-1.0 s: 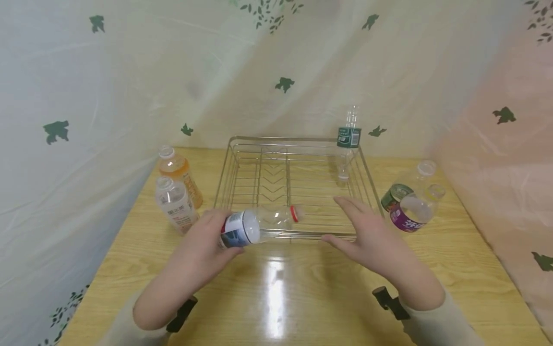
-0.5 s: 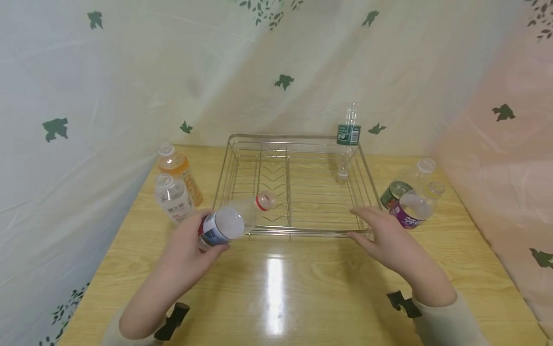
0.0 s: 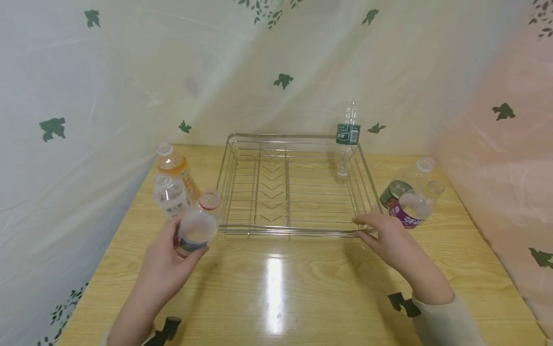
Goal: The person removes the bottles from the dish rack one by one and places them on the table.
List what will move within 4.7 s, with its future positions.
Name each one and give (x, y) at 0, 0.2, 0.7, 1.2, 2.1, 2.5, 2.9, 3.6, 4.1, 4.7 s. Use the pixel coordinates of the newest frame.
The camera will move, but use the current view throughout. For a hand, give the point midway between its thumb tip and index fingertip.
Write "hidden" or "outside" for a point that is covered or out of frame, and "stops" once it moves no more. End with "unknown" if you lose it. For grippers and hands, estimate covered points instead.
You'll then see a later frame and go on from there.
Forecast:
clear bottle with red neck ring: (197, 231) (188, 232) (186, 232) (190, 231) (190, 230) (187, 225) stops
left hand: (201, 231) (196, 233) (193, 235) (196, 232) (184, 225) (178, 217) (176, 200) (192, 181) (229, 177) (275, 171)

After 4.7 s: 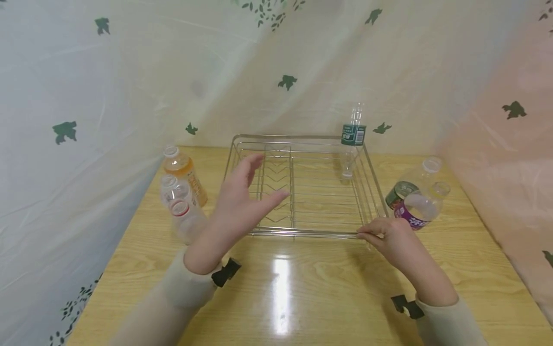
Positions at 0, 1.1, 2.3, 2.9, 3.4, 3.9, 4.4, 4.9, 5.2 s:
clear bottle with green label: (353, 141) (353, 141) (353, 141) (353, 141) (353, 141) (350, 141) (348, 139) (344, 135) (342, 133)
left hand: (278, 172) (318, 143) (332, 140) (340, 147) (345, 150) (348, 155) (351, 153) (348, 150) (342, 146)

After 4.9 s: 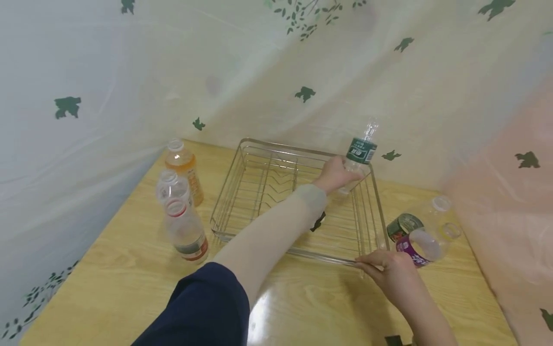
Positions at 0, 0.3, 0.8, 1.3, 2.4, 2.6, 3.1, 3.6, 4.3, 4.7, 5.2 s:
clear bottle with green label: (359, 156) (358, 153) (365, 155) (367, 158) (377, 167) (374, 173) (371, 188) (364, 203) (343, 220) (335, 230) (329, 243)
left hand: (358, 170) (353, 165) (356, 169) (355, 172) (356, 178) (351, 183) (342, 192) (333, 203) (313, 216) (306, 224) (299, 230)
right hand: (356, 265) (356, 264) (355, 264) (354, 265) (354, 264) (354, 265) (352, 261) (362, 244) (381, 236) (385, 244) (370, 254)

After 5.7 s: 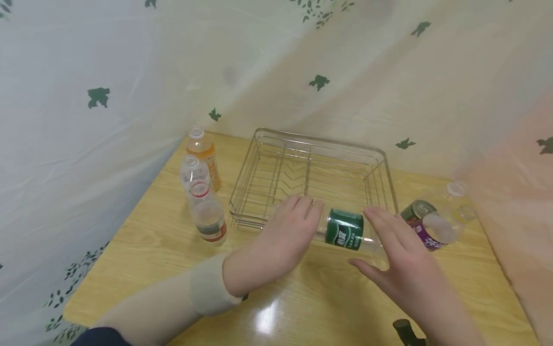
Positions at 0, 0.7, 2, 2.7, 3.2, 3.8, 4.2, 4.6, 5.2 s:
clear bottle with green label: (347, 231) (344, 239) (360, 243) (377, 245) (386, 247) (399, 254) (397, 264) stops
left hand: (312, 218) (315, 227) (310, 219) (292, 221) (287, 228) (282, 228) stops
right hand: (357, 235) (348, 242) (361, 245) (381, 248) (387, 249) (390, 262) (387, 266) (385, 266) (394, 266)

